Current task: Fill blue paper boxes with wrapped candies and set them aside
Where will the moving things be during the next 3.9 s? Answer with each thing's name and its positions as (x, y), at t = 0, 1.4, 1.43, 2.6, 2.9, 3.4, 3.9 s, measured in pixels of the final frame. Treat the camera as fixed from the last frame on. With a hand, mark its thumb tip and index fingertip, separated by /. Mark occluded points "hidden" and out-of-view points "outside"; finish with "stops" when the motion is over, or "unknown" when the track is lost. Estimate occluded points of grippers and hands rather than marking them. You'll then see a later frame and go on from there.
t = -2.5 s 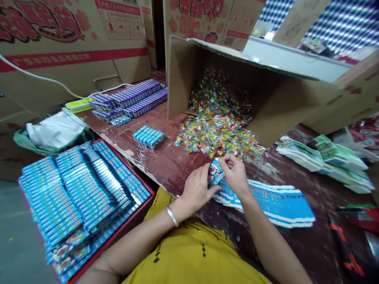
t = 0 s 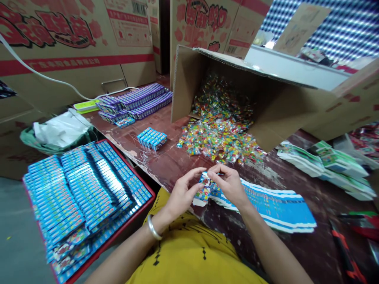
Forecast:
blue printed paper candy box: (203, 188) (199, 175) (199, 175) (205, 181) (206, 184) (204, 185) (201, 179)
left hand: (203, 186)/(206, 169) (198, 183)/(197, 177) (199, 183)/(197, 177) (206, 183)/(203, 171) (205, 183)/(197, 170) (204, 186)/(204, 168) (201, 180)/(196, 169)
right hand: (210, 173)/(210, 177) (221, 162)/(221, 160) (221, 161)/(222, 159) (209, 172)/(208, 173) (206, 170)/(210, 172) (206, 169)/(209, 174) (199, 192)/(201, 168)

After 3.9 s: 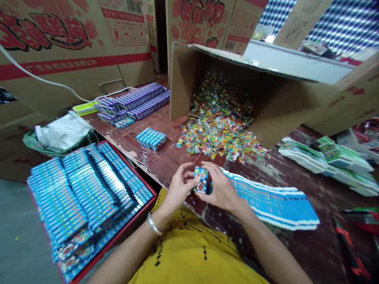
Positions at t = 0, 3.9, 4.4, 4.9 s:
left hand: (201, 180)/(196, 169) (150, 124)/(142, 110) unknown

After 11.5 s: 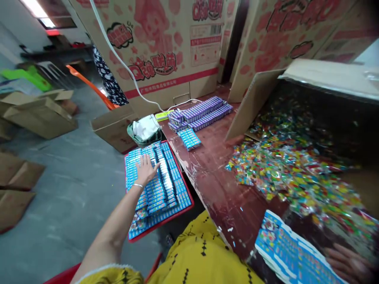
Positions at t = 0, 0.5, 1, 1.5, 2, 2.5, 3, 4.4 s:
blue printed paper candy box: (268, 235) (268, 235) (268, 235) (268, 235) (268, 235) (268, 235) (268, 235) (274, 212)
left hand: (159, 163)/(148, 156) (160, 163)/(150, 156) (165, 159)/(154, 151) (280, 271)/(282, 225) outside/(330, 275) outside outside (274, 229)/(268, 199)

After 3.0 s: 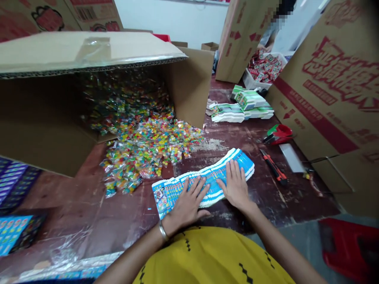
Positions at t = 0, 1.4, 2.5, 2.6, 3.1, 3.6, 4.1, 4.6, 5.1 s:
blue printed paper candy box: (160, 199) (150, 202) (150, 200) (153, 203) (147, 212) (149, 214) (145, 214) (136, 202) (142, 192)
small wrapped candy packet: hidden hidden hidden hidden hidden hidden hidden (163, 149) (146, 176)
left hand: (211, 217)/(210, 187) (161, 212)/(143, 196) (147, 201)/(138, 188) (147, 203)/(145, 190) (148, 205)/(138, 203) (149, 211)/(142, 195) (142, 209)/(138, 205) (131, 211)/(133, 200) (145, 202)/(143, 200)
right hand: (220, 179)/(230, 162) (148, 188)/(155, 190) (154, 191)/(153, 180) (156, 191)/(154, 184) (147, 195)/(152, 193) (147, 194)/(156, 194) (154, 185)/(152, 182) (159, 148)/(160, 148) (144, 174)/(147, 176)

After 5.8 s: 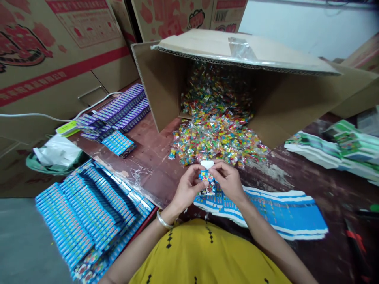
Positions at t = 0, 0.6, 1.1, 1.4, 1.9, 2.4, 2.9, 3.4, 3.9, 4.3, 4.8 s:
blue printed paper candy box: (207, 180) (206, 182) (200, 179) (194, 176) (113, 147) hidden hidden hidden hidden hidden hidden
blue printed paper candy box: (201, 192) (201, 192) (201, 192) (201, 192) (201, 192) (201, 192) (205, 182) (210, 177) (208, 176) (209, 185) (207, 186)
left hand: (210, 182)/(204, 171) (207, 184)/(201, 167) (201, 178)/(197, 167) (194, 175)/(189, 169) (131, 151)/(127, 150) (193, 192)/(185, 180) (208, 198)/(200, 179) (210, 188)/(212, 176) (208, 177)/(204, 169) (208, 185)/(207, 175) (206, 184)/(200, 174)
right hand: (211, 171)/(211, 174) (208, 169)/(210, 171) (201, 196)/(201, 164) (193, 190)/(196, 160) (209, 181)/(213, 161) (212, 174)/(209, 174) (210, 171)/(210, 174) (211, 185)/(209, 176) (213, 175)/(212, 176) (211, 175)/(211, 178) (207, 177)/(210, 175)

